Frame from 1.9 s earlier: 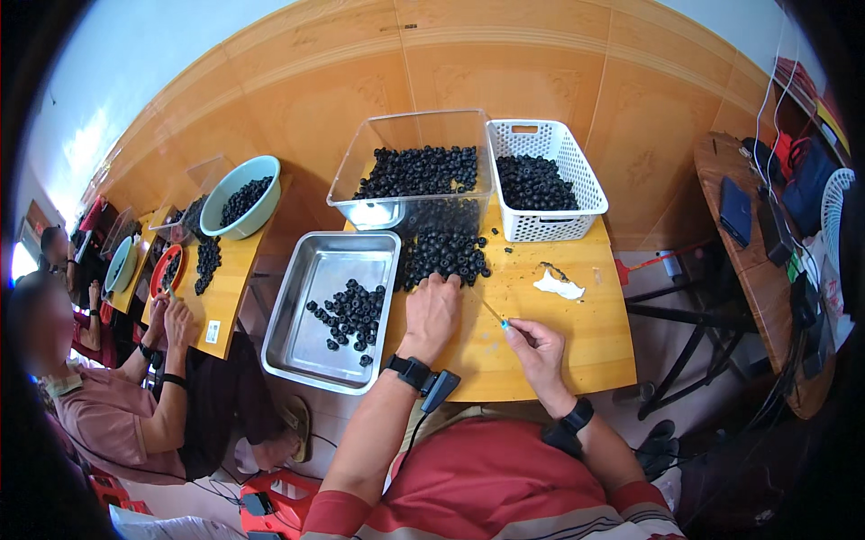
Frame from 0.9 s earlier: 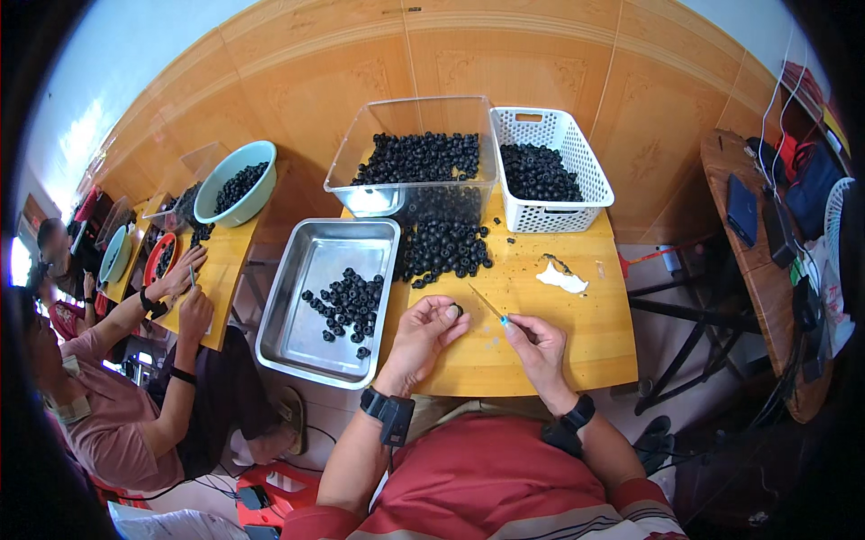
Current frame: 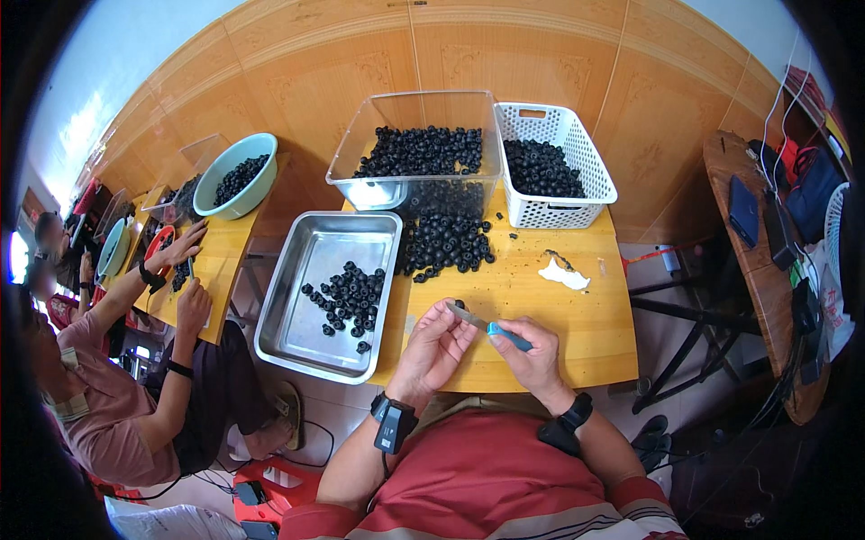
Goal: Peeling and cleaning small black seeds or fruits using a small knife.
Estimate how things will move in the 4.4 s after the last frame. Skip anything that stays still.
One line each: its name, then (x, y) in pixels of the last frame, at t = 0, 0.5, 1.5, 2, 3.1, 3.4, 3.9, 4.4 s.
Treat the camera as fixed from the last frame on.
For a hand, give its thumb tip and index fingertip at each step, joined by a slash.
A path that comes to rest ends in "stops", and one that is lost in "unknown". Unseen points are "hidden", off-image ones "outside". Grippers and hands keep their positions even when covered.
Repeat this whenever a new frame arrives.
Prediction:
small knife with blue handle: (491, 328) (492, 328) (504, 313) (508, 312) (509, 311) (505, 313) stops
small black fruit: (458, 305) (458, 307) (423, 317) hidden hidden hidden hidden hidden
left hand: (450, 311)/(452, 304) (449, 313)/(456, 303) (413, 318)/(414, 308) (430, 355)/(419, 327) (457, 322)/(436, 277) (453, 304)/(425, 264) (459, 295)/(422, 261) (444, 307)/(436, 280)
right hand: (494, 337)/(498, 325) (495, 338)/(500, 324) (507, 324)/(509, 315) (510, 322)/(510, 314) (514, 318)/(513, 313) (510, 321)/(509, 314) stops

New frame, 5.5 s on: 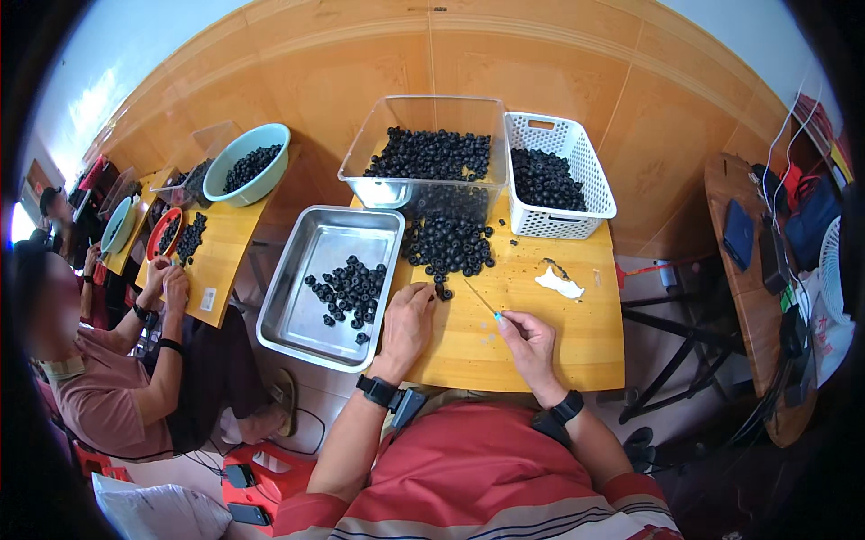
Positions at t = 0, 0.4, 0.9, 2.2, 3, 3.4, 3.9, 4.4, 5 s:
small knife with blue handle: (496, 315) (498, 313) (494, 315) (478, 332) (478, 335) (481, 331) (483, 327) (489, 320) (496, 318)
small black fruit: hidden (441, 305) (446, 311) (446, 316) (442, 325) (444, 324) (444, 326) hidden hidden
left hand: (430, 303)/(432, 291) (441, 312)/(437, 303) (440, 316)/(443, 302) (438, 322)/(441, 311) (435, 326)/(439, 315) (434, 327)/(438, 316) (435, 331)/(440, 321) (380, 300)/(377, 288) (447, 301)/(446, 292)
right hand: (501, 322)/(499, 316) (501, 321)/(501, 315) (499, 323)/(499, 316) (482, 341)/(486, 329) (482, 343)/(484, 331) (484, 342)/(486, 330) (488, 336)/(488, 325) (494, 327)/(494, 321) (500, 325)/(499, 320)

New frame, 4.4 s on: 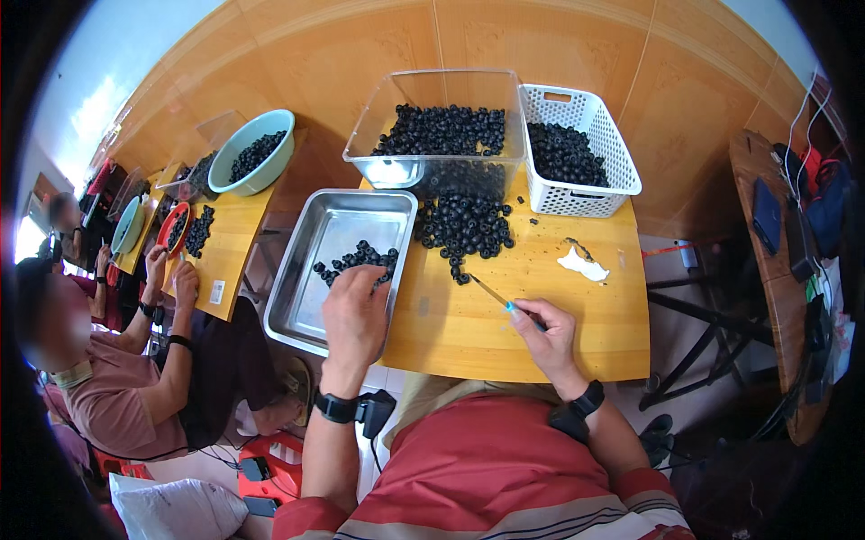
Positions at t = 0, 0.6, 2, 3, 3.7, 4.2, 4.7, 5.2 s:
small black fruit: (462, 279) (454, 269) (464, 301) (461, 303) (456, 321) (427, 315) hidden hidden
left hand: (390, 288)/(387, 275) (463, 286)/(462, 276) (457, 304)/(464, 286) (451, 307)/(456, 299) (445, 318)/(450, 314) (416, 317)/(419, 311) (435, 292)/(429, 283) (456, 279)/(449, 271)
right hand: (514, 314)/(513, 307) (521, 312)/(519, 305) (521, 312)/(520, 306) (506, 330)/(508, 318) (510, 320)/(513, 311) (509, 319)/(512, 310) (515, 315)/(515, 307) (520, 313)/(520, 306)

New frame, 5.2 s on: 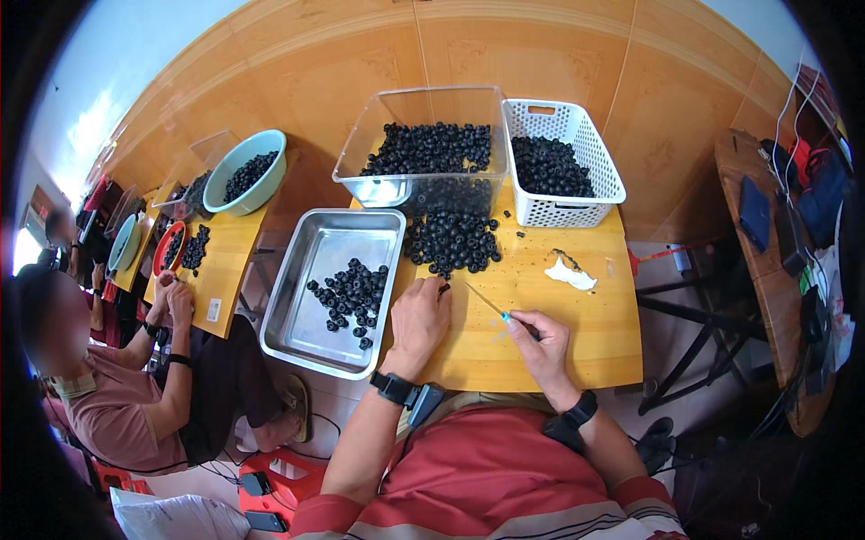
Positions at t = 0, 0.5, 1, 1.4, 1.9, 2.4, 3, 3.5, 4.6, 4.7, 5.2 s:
small knife with blue handle: (504, 316) (503, 318) (490, 329) (488, 331) (496, 321) (487, 334) (488, 333) (494, 325) (506, 315) stops
small black fruit: (443, 288) (446, 305) (451, 312) (448, 314) (450, 324) (440, 323) (444, 327) (363, 297) hidden hidden hidden
left hand: (447, 293)/(440, 285) (437, 306)/(444, 294) (440, 312)/(449, 306) (439, 318)/(446, 311) (439, 322)/(445, 318) (432, 322)/(439, 316) (433, 325)/(440, 321) (370, 306)/(363, 299) (454, 308)/(454, 300) stops
right hand: (509, 324)/(509, 317) (508, 325)/(508, 319) (495, 336)/(497, 327) (493, 339)/(497, 327) (500, 330)/(503, 320) (492, 342)/(494, 332) (494, 341)/(496, 331) (498, 334)/(500, 323) (511, 323)/(510, 317) stops

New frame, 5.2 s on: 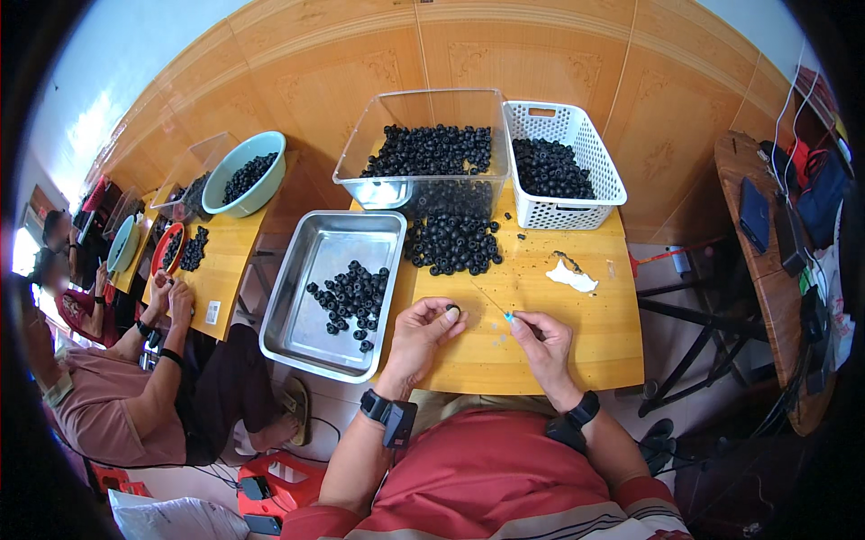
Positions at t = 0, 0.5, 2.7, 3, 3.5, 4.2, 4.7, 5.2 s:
small black fruit: (453, 312) (453, 310) (426, 328) (355, 301) hidden hidden hidden hidden
small black fruit: hidden hidden hidden hidden hidden (444, 286) (454, 306) (453, 310)
left hand: (452, 314)/(453, 306) (446, 314)/(447, 304) (416, 329)/(423, 315) (361, 311)/(355, 298) (436, 287)/(434, 269) (444, 292)/(437, 288) (456, 313)/(456, 300) (445, 310)/(448, 301)

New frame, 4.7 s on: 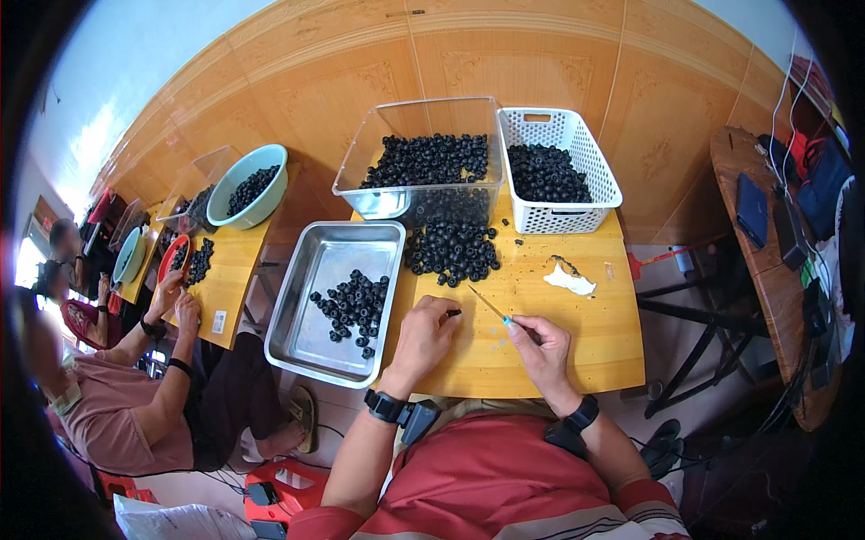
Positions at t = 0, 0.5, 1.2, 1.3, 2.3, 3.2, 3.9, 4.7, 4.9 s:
small knife with blue handle: (504, 321) (504, 321) (490, 333) (490, 333) (498, 323) (501, 321) (501, 322) (489, 333) (489, 334)
small black fruit: (454, 312) (453, 316) (454, 314) (454, 314) (431, 335) hidden hidden hidden hidden
left hand: (456, 319)/(455, 306) (445, 316)/(448, 307) (444, 318)/(448, 311) (444, 319)/(448, 312) (421, 336)/(424, 329) (442, 287)/(443, 276) (447, 308)/(451, 295) (440, 317)/(445, 307) (440, 319)/(444, 310)

